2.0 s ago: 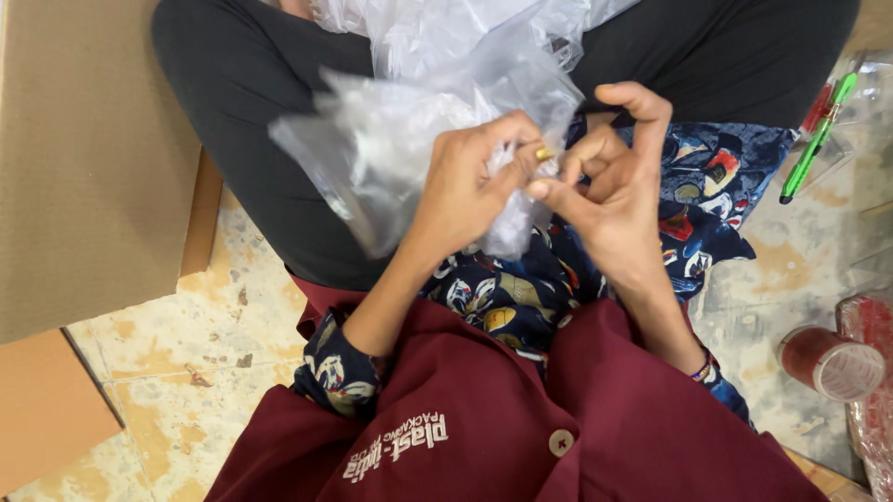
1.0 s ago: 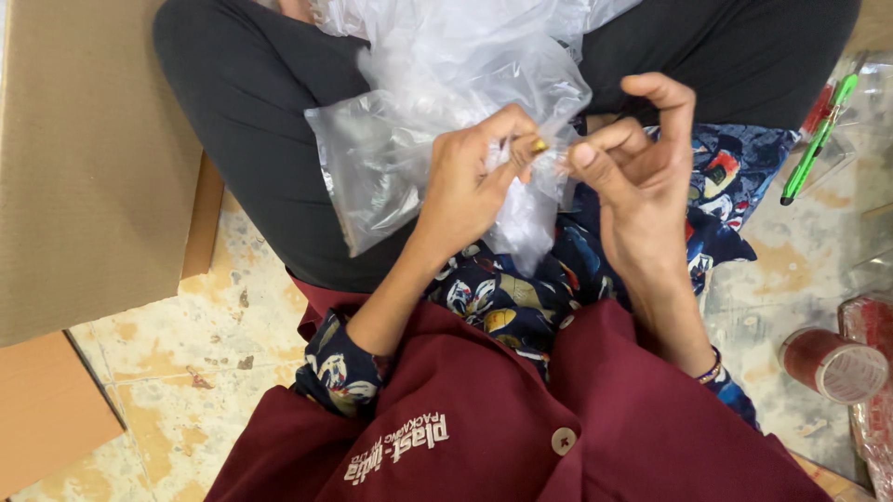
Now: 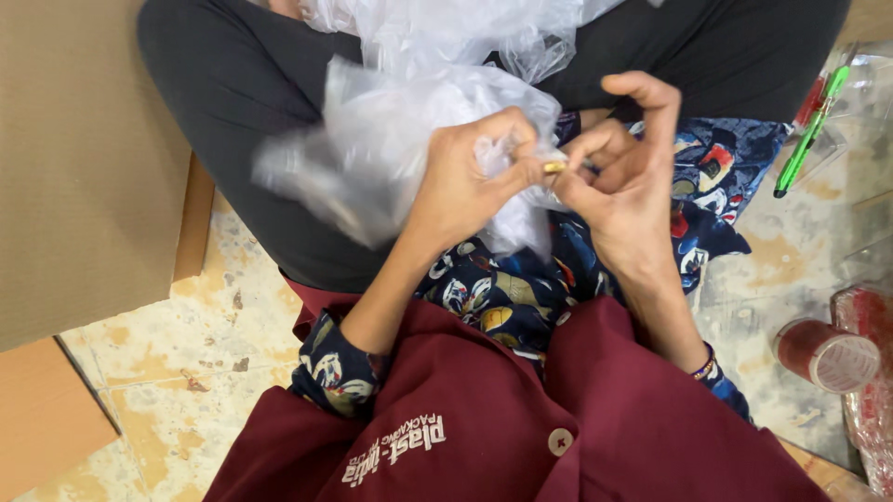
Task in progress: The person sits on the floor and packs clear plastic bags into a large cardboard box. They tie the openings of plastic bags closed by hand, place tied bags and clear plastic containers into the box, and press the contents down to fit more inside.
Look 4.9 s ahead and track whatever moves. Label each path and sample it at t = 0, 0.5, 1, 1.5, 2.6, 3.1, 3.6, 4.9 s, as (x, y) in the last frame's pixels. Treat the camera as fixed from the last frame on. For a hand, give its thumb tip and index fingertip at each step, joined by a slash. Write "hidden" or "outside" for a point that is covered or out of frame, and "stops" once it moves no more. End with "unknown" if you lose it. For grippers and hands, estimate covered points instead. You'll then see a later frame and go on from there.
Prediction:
bunch of empty clear plastic bags: (419, 146) (414, 140) (435, 139) (437, 133) (472, 134) (455, 160) (515, 171) (279, 243)
left hand: (549, 165)/(524, 158) (538, 152)/(506, 146) (489, 167)/(523, 151) (497, 163)/(541, 111) (556, 164)/(576, 97) (571, 192)/(616, 123) (570, 203)/(625, 169) (283, 278)/(214, 253)
right hand: (558, 171)/(620, 89) (541, 165)/(600, 87) (642, 131)/(685, 75) outside (602, 198)/(651, 156) (580, 195)/(616, 130) outside (254, 227)/(231, 222)

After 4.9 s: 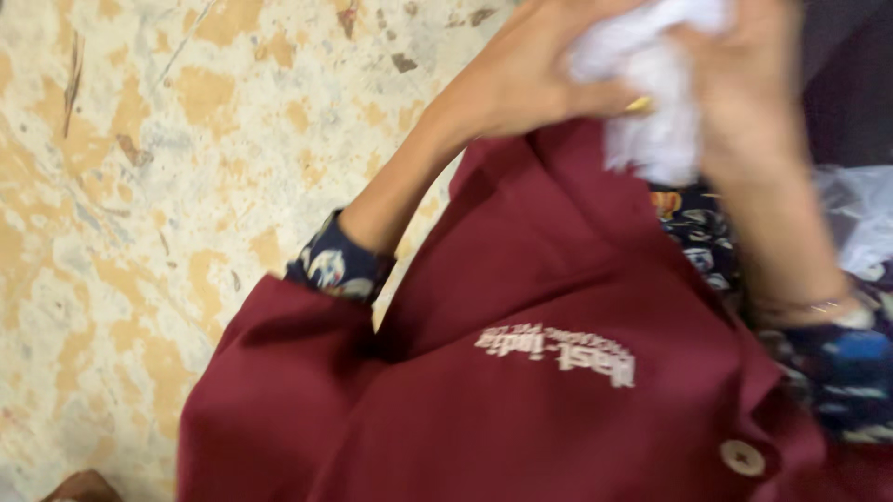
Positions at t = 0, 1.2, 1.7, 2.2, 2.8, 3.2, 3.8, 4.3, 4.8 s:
bunch of empty clear plastic bags: (656, 77) (494, 149) hidden hidden hidden hidden hidden hidden hidden
left hand: (610, 102)/(614, 7) (530, 129)/(539, 126) (531, 94)/(535, 79) (611, 42)/(599, 45) unknown
right hand: (658, 35)/(661, 5) (501, 96)/(490, 94) (666, 79)/(653, 67) outside outside outside outside outside outside

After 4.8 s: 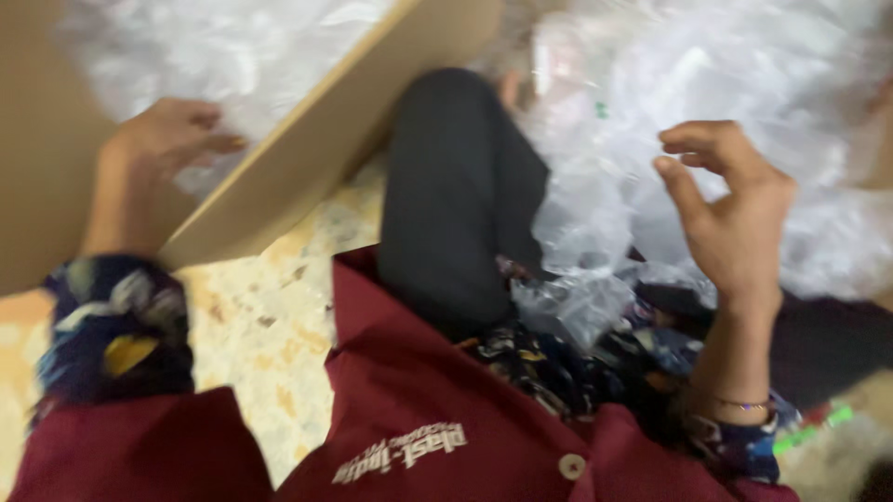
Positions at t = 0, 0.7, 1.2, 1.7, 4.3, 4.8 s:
clear bagged pack of plastic containers: (593, 223) (528, 247) (173, 103) hidden hidden hidden
clear bagged pack of plastic containers: (575, 307) (575, 307) (575, 307) (556, 309) hidden hidden
clear bagged pack of plastic containers: hidden hidden hidden hidden (598, 258) (337, 126)
left hand: (244, 139)/(231, 125) (516, 194)/(509, 118) (176, 112)/(137, 81) (415, 145)/(411, 101) (569, 248)/(574, 186) unknown
right hand: (659, 160)/(674, 141) (527, 236)/(569, 168) (603, 214)/(612, 186) (552, 334)/(570, 269) (653, 253)/(699, 204) (701, 222)/(735, 182)

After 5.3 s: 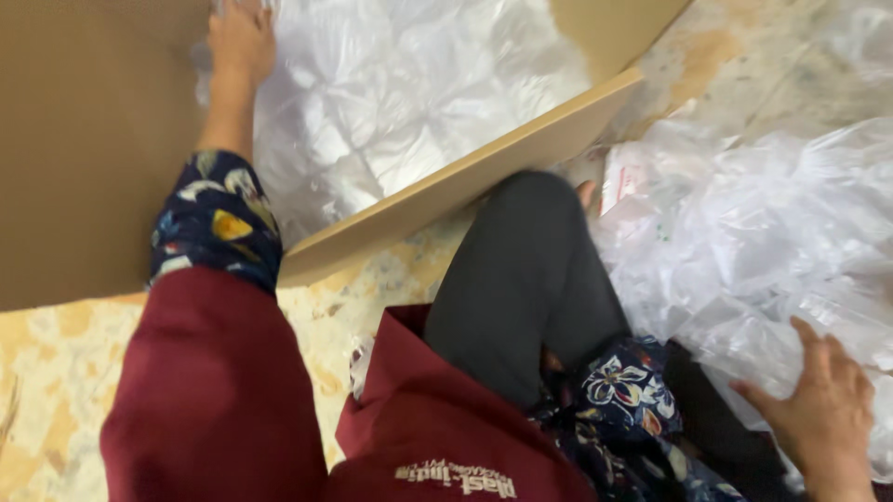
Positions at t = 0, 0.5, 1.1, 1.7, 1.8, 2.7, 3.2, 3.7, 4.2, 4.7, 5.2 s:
clear bagged pack of plastic containers: (767, 356) (767, 385) (737, 392) (247, 155) (250, 180) (317, 222) (247, 239) (282, 246) (316, 241) (275, 235) (285, 244)
left hand: outside (620, 179)/(654, 151) (692, 386)/(713, 321) (364, 246)/(348, 217) (361, 244)/(351, 213) (386, 263)/(371, 234) (392, 262)/(386, 234) (383, 263)/(376, 232) (387, 267)/(382, 234) (387, 264)/(370, 254) (399, 265)/(405, 245)
right hand: (736, 378)/(799, 323) (734, 388)/(785, 373) (735, 437)/(812, 383) (307, 164)/(251, 85) (263, 193)/(214, 138) (307, 244)/(289, 210) (293, 255)/(273, 225) (283, 232)/(253, 218) (335, 250)/(306, 230) (316, 233)/(266, 226) (708, 225)/(738, 183)

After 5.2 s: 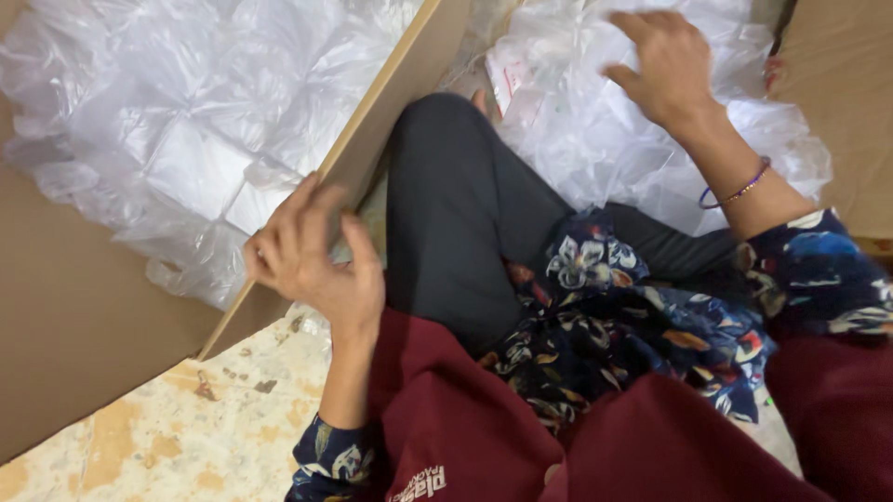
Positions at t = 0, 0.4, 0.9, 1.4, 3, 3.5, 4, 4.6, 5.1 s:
clear bagged pack of plastic containers: (642, 132) (658, 116) (621, 114) outside hidden hidden hidden hidden hidden
clear bagged pack of plastic containers: hidden hidden hidden hidden hidden hidden hidden (586, 161) (617, 161)
left hand: (351, 214)/(347, 191) (564, 177)/(572, 155) (602, 117)/(587, 60) outside unknown
right hand: (602, 76)/(610, 26) (650, 124)/(691, 80) (668, 104)/(704, 78) (612, 113)/(646, 51) (498, 177)/(484, 162) (519, 166)/(504, 158) (613, 122)/(612, 108) (583, 179)/(608, 135) (637, 165)/(679, 99)

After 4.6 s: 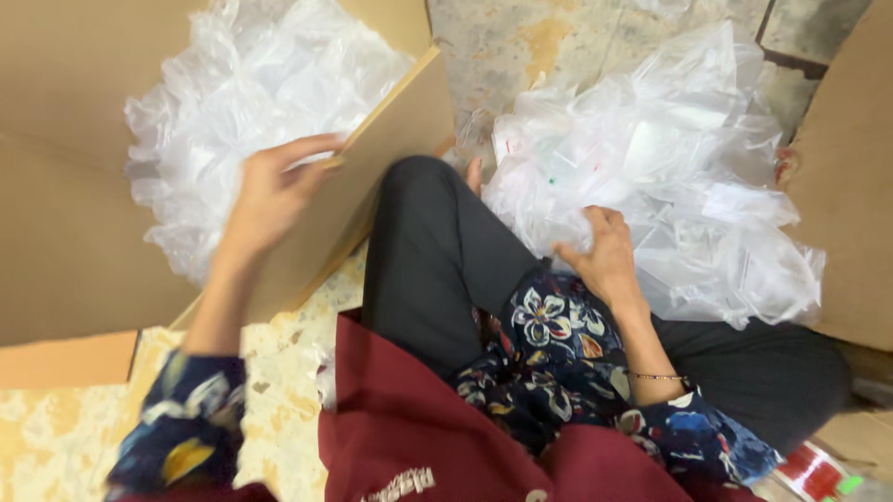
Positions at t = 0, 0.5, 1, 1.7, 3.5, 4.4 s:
clear bagged pack of plastic containers: (565, 230) (550, 230) (126, 136) hidden hidden hidden
left hand: (327, 171)/(338, 153) (532, 228)/(528, 151) (131, 145)/(109, 117) (165, 179)/(149, 177) (119, 152)/(70, 150) unknown
right hand: (561, 247)/(587, 208) (557, 234)/(592, 179) (550, 245)/(548, 231) (553, 222)/(560, 196) (518, 220)/(512, 209) (506, 202)/(516, 163)

